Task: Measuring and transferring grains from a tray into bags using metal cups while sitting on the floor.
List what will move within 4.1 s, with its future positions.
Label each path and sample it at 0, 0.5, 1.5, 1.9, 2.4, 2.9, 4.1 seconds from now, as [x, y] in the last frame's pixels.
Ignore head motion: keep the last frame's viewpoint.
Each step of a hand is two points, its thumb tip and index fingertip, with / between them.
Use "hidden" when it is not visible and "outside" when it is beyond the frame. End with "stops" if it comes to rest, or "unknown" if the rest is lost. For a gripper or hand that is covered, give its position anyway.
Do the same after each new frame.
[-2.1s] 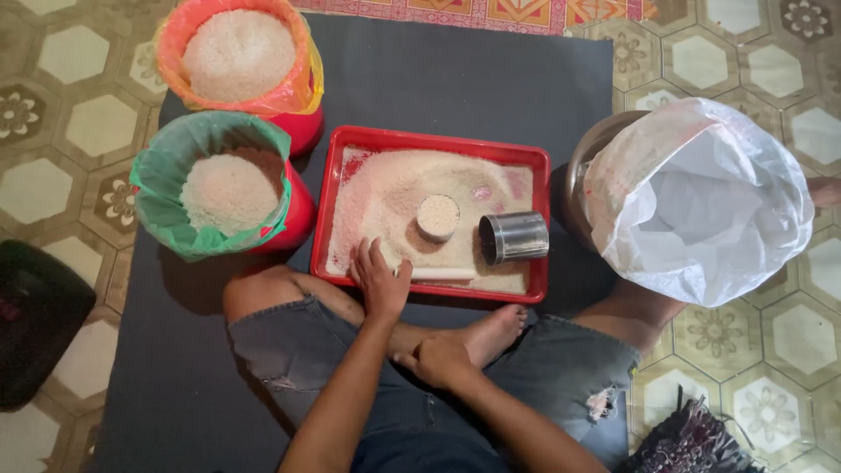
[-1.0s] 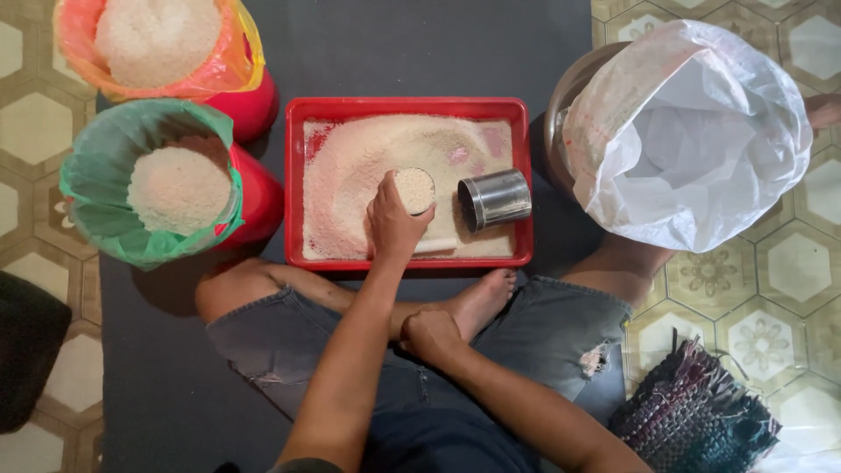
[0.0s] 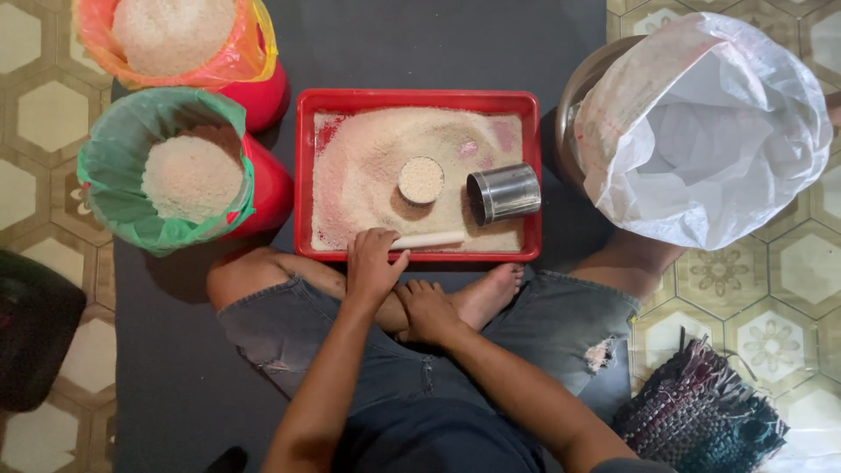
white leveling tube: [420, 240] [425, 244] [403, 215] [391, 216] [374, 212] [369, 206] [405, 150]
left hand: [412, 255]/[400, 236] [412, 256]/[408, 235] [382, 235]/[389, 211] [381, 234]/[378, 214] [383, 229]/[367, 211] [388, 229]/[369, 214] [396, 188]/[390, 162]
right hand: [405, 337]/[400, 290] [404, 335]/[402, 289] [407, 332]/[401, 287] [407, 340]/[404, 292] [412, 334]/[405, 293] [410, 322]/[418, 302] [480, 273]/[491, 283]

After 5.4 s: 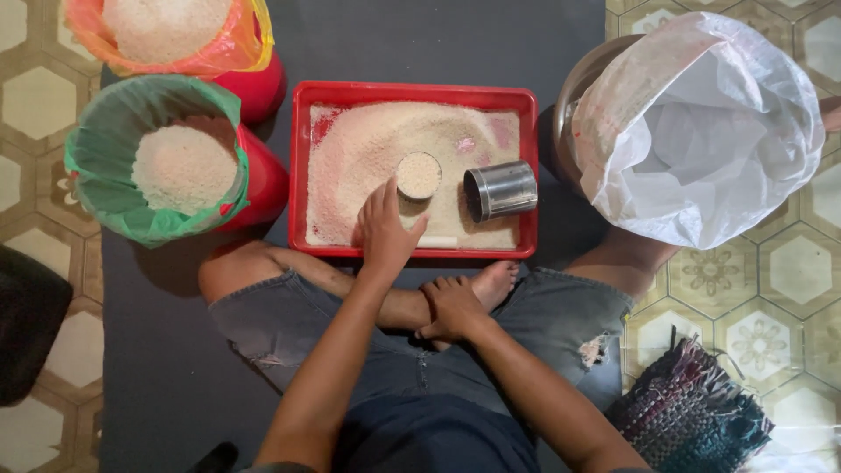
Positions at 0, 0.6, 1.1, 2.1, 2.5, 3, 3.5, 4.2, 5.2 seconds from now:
small metal cup: [418, 177] [396, 162] [204, 128] [168, 154] [173, 153] [180, 151] [277, 155] [363, 196] [404, 181]
large metal cup: [501, 191] [501, 191] [501, 191] [500, 191] [499, 189] [500, 189] [497, 188] [499, 188] [457, 162]
left hand: [426, 216]/[395, 175] [423, 174]/[368, 135] [194, 128]/[130, 101] [123, 155]/[140, 131] [135, 153]/[145, 144] [144, 153]/[150, 134] [268, 144]/[228, 122] [363, 188]/[329, 186] [430, 196]/[384, 181]
right hand: [424, 334]/[424, 288] [419, 317]/[425, 295] [478, 220]/[535, 186] [477, 223]/[528, 190] [477, 223]/[528, 188] [478, 225]/[528, 188] [467, 225]/[525, 185] [466, 218]/[526, 184] [442, 198]/[490, 145]

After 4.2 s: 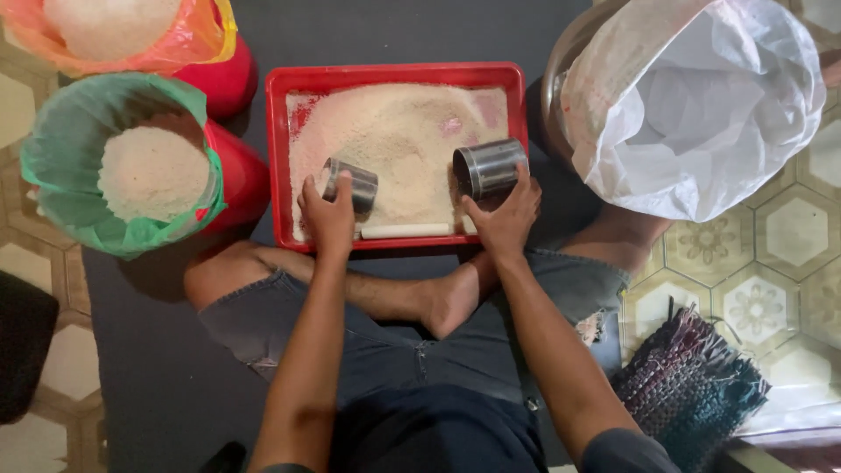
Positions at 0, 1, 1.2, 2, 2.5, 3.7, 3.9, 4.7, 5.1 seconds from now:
small metal cup: [350, 185] [392, 165] [407, 156] [401, 169] [402, 163] [412, 165] stops
large metal cup: [490, 168] [446, 142] [466, 152] [476, 154] [492, 153] [463, 120] [455, 118] stops
white leveling tube: [405, 231] [405, 231] [405, 231] [405, 231] [405, 231] [405, 231] [424, 229] [406, 231] [400, 220]
left hand: [349, 177]/[314, 176] [419, 181]/[371, 167] [426, 157]/[398, 151] [426, 186]/[376, 157] [418, 190]/[388, 157] [417, 216]/[412, 199] [415, 233]/[408, 216] [390, 241]/[396, 221] [385, 236]/[392, 210]
right hand: [458, 202]/[519, 163] [432, 182]/[478, 122] [443, 172]/[496, 138] [450, 184]/[513, 145] [461, 185]/[534, 146] [444, 170]/[513, 108] [437, 167]/[505, 102] [435, 175]/[499, 97] [437, 183]/[503, 103]

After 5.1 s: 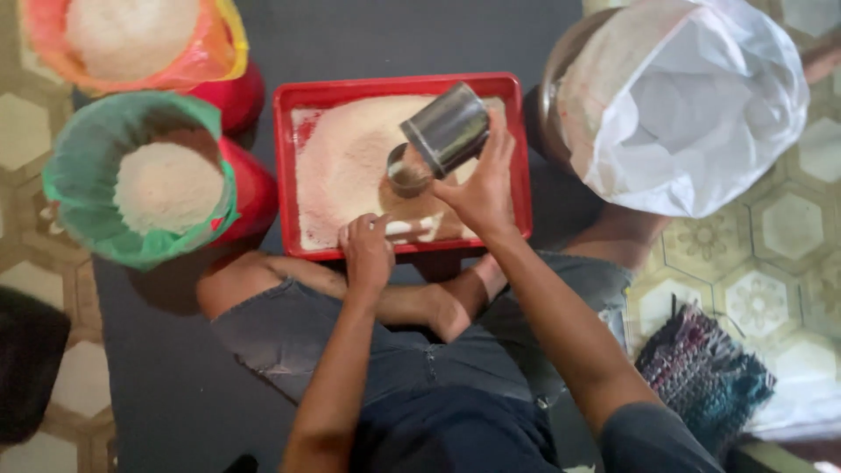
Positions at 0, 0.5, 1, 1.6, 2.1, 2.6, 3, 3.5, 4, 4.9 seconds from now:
large metal cup: [447, 129] [445, 129] [441, 126] [433, 131] [497, 171] [475, 179] [471, 137] [425, 131] [500, 162] [497, 176]
white leveling tube: [399, 227] [393, 223] [396, 222] [398, 220] [393, 213] [384, 204] [374, 197] [369, 189] [381, 151] [424, 174]
left hand: [386, 243]/[391, 218] [381, 239]/[387, 214] [379, 237]/[385, 213] [380, 235]/[384, 212] [378, 229]/[381, 206] [376, 228]/[373, 202] [375, 226]/[362, 203] [376, 226]/[364, 200] [383, 187]/[370, 160] [388, 201]/[396, 176]
right hand: [434, 188]/[492, 109] [432, 188]/[488, 111] [432, 184]/[485, 108] [427, 188]/[470, 119] [472, 212]/[534, 159] [454, 196]/[515, 173] [449, 186]/[518, 131] [431, 184]/[459, 121] [476, 200]/[546, 156] [469, 206]/[534, 165]

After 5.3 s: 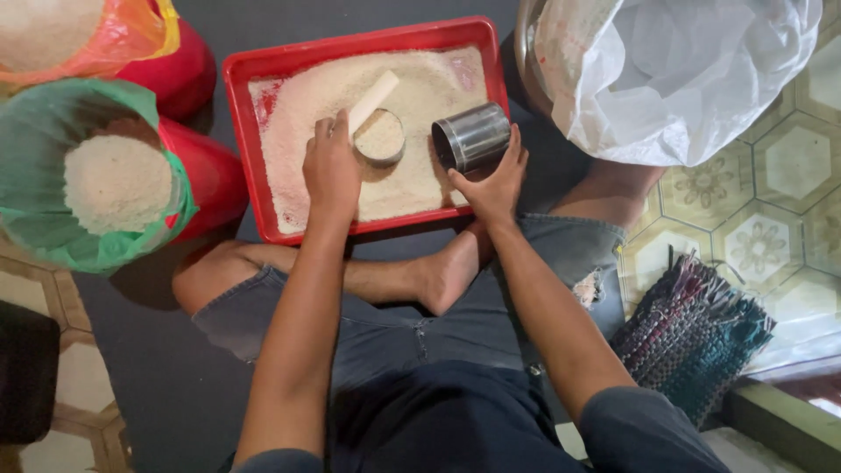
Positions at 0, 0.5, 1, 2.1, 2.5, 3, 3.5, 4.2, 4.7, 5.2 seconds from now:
small metal cup: [380, 138] [380, 138] [380, 138] [159, 123] [88, 143] [75, 151] [71, 147] [102, 144] [279, 167] [307, 179]
white leveling tube: [368, 104] [390, 167] [390, 205] [388, 217] stops
left hand: [348, 144]/[344, 112] [356, 194]/[366, 164] [379, 218]/[373, 191] [177, 117]/[57, 109] [58, 139]/outside [11, 165]/[20, 127] [5, 165]/[33, 125] [43, 173]/[49, 141] [245, 171]/[246, 151] [284, 165]/[289, 151]

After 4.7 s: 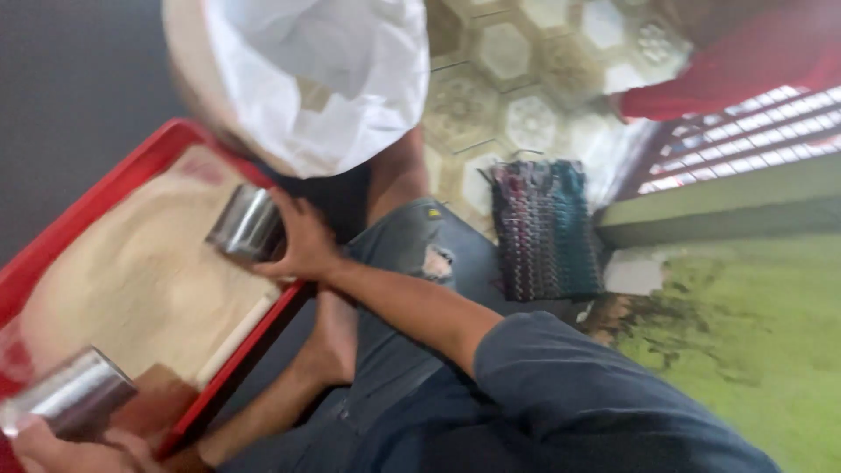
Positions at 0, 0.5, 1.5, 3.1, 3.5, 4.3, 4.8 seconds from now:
small metal cup: [68, 397] [147, 359] [173, 309] [126, 351] [106, 323] [145, 287] [145, 287]
large metal cup: [246, 223] [241, 226] [201, 247] [188, 250] [127, 248] [150, 219] [125, 217]
white leveling tube: [234, 340] [234, 340] [234, 340] [234, 340] [234, 340] [235, 312] [217, 304]
left hand: [27, 433]/[25, 408] [111, 367]/[110, 349] [203, 295]/[146, 317] [168, 366]/[168, 345] [174, 325]/[156, 326] [240, 328]/[223, 313] [230, 328]/[205, 309]
right hand: [257, 265]/[272, 188] [253, 276]/[264, 187] [217, 295]/[218, 211] [197, 281]/[232, 227] [159, 298]/[181, 201] [184, 264]/[169, 169] [177, 261]/[139, 166]

